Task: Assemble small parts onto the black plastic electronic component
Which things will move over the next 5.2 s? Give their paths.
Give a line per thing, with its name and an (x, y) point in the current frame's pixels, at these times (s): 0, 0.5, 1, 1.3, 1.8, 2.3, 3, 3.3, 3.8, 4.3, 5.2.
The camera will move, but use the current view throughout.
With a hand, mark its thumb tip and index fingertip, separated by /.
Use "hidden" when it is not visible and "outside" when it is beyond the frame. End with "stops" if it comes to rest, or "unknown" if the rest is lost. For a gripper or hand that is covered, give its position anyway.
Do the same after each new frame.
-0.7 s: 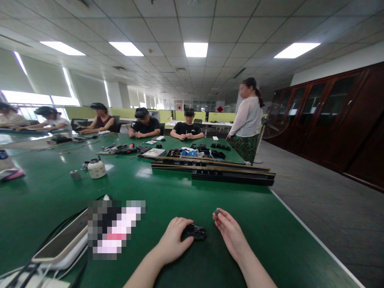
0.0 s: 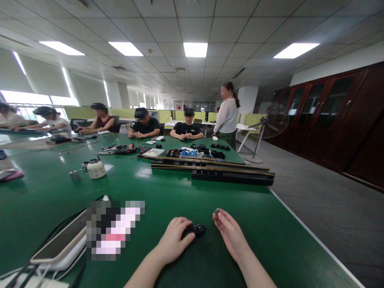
small gray wheel-shaped part: (217, 211) (218, 210) (200, 225) (196, 227) (196, 227) (196, 227) (198, 230) stops
right hand: (219, 213)/(218, 210) (220, 212)/(219, 209) (202, 229)/(202, 222) (200, 241)/(195, 234) (200, 240)/(195, 234) (201, 239)/(196, 234) (202, 241)/(198, 228) stops

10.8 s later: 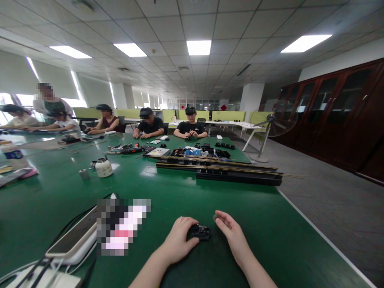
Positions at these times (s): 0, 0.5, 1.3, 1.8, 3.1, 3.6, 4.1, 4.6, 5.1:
small gray wheel-shaped part: (215, 216) (221, 214) (226, 212) (226, 211) (223, 212) (209, 222) (201, 228) (202, 229) (203, 231)
right hand: (216, 219)/(216, 213) (224, 214)/(222, 210) (228, 212)/(227, 209) (229, 212)/(227, 210) (226, 213)/(224, 210) (209, 226)/(209, 219) (204, 239)/(200, 232) (204, 239)/(201, 233) (207, 240)/(201, 228)

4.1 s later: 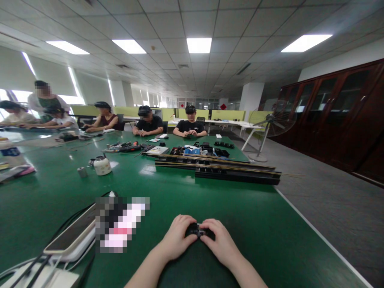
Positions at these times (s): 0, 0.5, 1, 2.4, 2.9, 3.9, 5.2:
right hand: (203, 236)/(199, 230) (203, 236)/(200, 231) (206, 238)/(200, 226) (206, 238)/(201, 226) stops

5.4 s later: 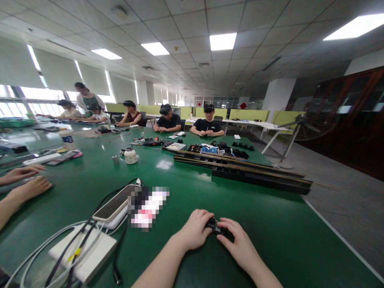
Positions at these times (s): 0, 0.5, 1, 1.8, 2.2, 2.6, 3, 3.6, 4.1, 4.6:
small gray wheel-shaped part: (217, 225) (218, 225) (217, 225) (236, 215) (242, 214) (245, 214) (245, 214) (242, 214) (228, 218) (217, 224)
right hand: (221, 236)/(217, 227) (221, 235)/(218, 228) (220, 235)/(217, 230) (238, 218)/(236, 213) (244, 216)/(242, 212) (248, 215)/(246, 212) (248, 215)/(245, 213) (245, 216)/(243, 213) (229, 222)/(228, 216) (221, 234)/(218, 228)

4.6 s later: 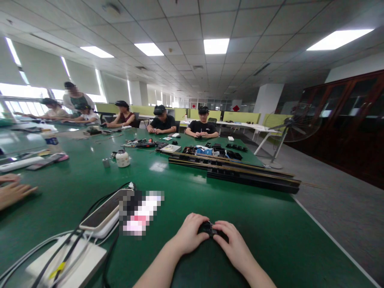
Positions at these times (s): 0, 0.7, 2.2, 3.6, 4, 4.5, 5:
small gray wheel-shaped part: (212, 226) (213, 228) (214, 229) (213, 228) (221, 223) (232, 217) (235, 216)
left hand: (207, 236)/(210, 223) (209, 241)/(209, 219) (190, 206)/(189, 197) (207, 237)/(211, 224) stops
right hand: (216, 236)/(213, 229) (219, 238)/(214, 224) (219, 236)/(215, 223) (216, 238)/(212, 231) (222, 226)/(221, 220) (235, 219)/(232, 213) (238, 217)/(235, 213)

